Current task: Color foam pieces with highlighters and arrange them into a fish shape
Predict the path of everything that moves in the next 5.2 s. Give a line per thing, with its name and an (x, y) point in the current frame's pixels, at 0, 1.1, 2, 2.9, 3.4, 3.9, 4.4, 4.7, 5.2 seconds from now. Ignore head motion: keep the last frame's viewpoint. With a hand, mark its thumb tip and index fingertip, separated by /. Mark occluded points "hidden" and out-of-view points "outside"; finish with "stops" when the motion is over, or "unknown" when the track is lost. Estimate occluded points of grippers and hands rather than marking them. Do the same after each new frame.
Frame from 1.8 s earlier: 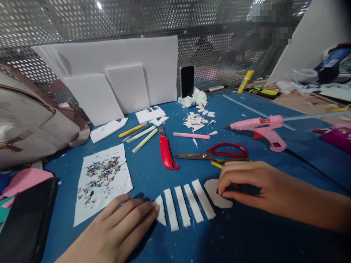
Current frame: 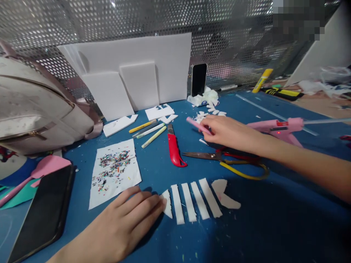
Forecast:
pink highlighter pen: (200, 126) (172, 180) (174, 183) (174, 184) stops
right hand: (204, 134)/(205, 135) (167, 191)/(171, 196) (166, 195)/(171, 198) (167, 198)/(171, 200) stops

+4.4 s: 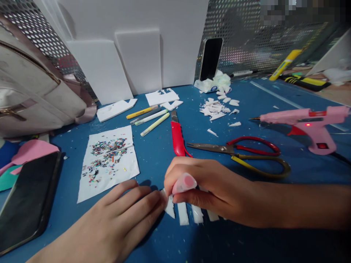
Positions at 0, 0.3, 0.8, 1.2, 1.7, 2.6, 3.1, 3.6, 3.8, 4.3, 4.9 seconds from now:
pink highlighter pen: (182, 185) (182, 185) (182, 184) (181, 172) (182, 168) (182, 171) (182, 173) (182, 173) (182, 174) stops
right hand: (172, 198)/(174, 200) (172, 200)/(175, 204) (173, 200)/(175, 202) (171, 189)/(179, 195) (172, 187)/(180, 190) (172, 187)/(178, 195) (172, 191)/(180, 197) (171, 192)/(179, 198) (171, 192)/(178, 198) (172, 193)/(179, 198) (170, 195)/(176, 199)

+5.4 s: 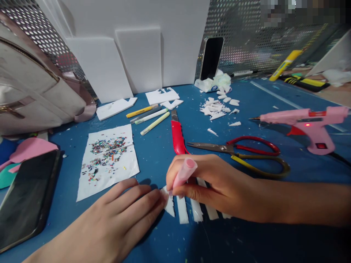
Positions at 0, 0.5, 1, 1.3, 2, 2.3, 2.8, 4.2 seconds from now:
left hand: (145, 220)/(169, 203) (145, 220)/(169, 203) (144, 220)/(168, 203) (144, 221)/(168, 202) (151, 228)/(171, 205) (145, 219)/(169, 203) stops
right hand: (172, 192)/(179, 196) (173, 190)/(181, 190) (172, 188)/(179, 184) (173, 190)/(178, 186) (172, 194)/(178, 191) (172, 194)/(178, 191) (171, 194)/(178, 193) (171, 198)/(173, 197)

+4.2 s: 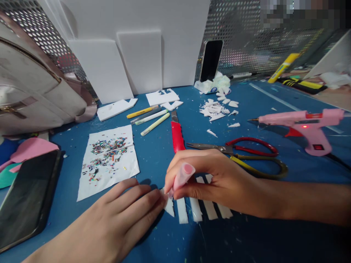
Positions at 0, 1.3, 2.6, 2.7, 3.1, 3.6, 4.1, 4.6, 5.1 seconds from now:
left hand: (146, 221)/(168, 203) (145, 222)/(169, 203) (143, 221)/(167, 202) (141, 222)/(166, 203) (138, 227)/(166, 203) (137, 229)/(167, 206) (143, 220)/(169, 202) stops

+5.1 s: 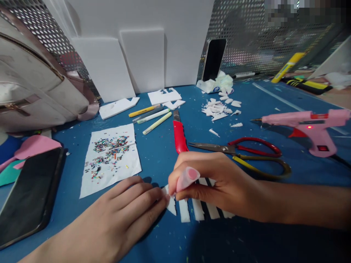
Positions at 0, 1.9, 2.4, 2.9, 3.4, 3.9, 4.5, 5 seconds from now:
pink highlighter pen: (185, 180) (200, 187) (200, 177) (198, 173) (199, 179) (198, 178) (199, 175) (199, 180)

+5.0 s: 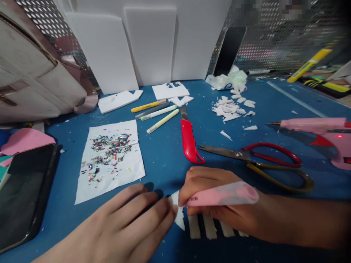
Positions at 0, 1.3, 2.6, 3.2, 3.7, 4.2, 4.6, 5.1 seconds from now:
left hand: (158, 231)/(179, 212) (147, 235)/(172, 219) (164, 245)/(180, 216) (163, 244)/(182, 218) (161, 241)/(183, 219) (161, 250)/(178, 216) (162, 245)/(174, 208) (151, 222)/(152, 223)

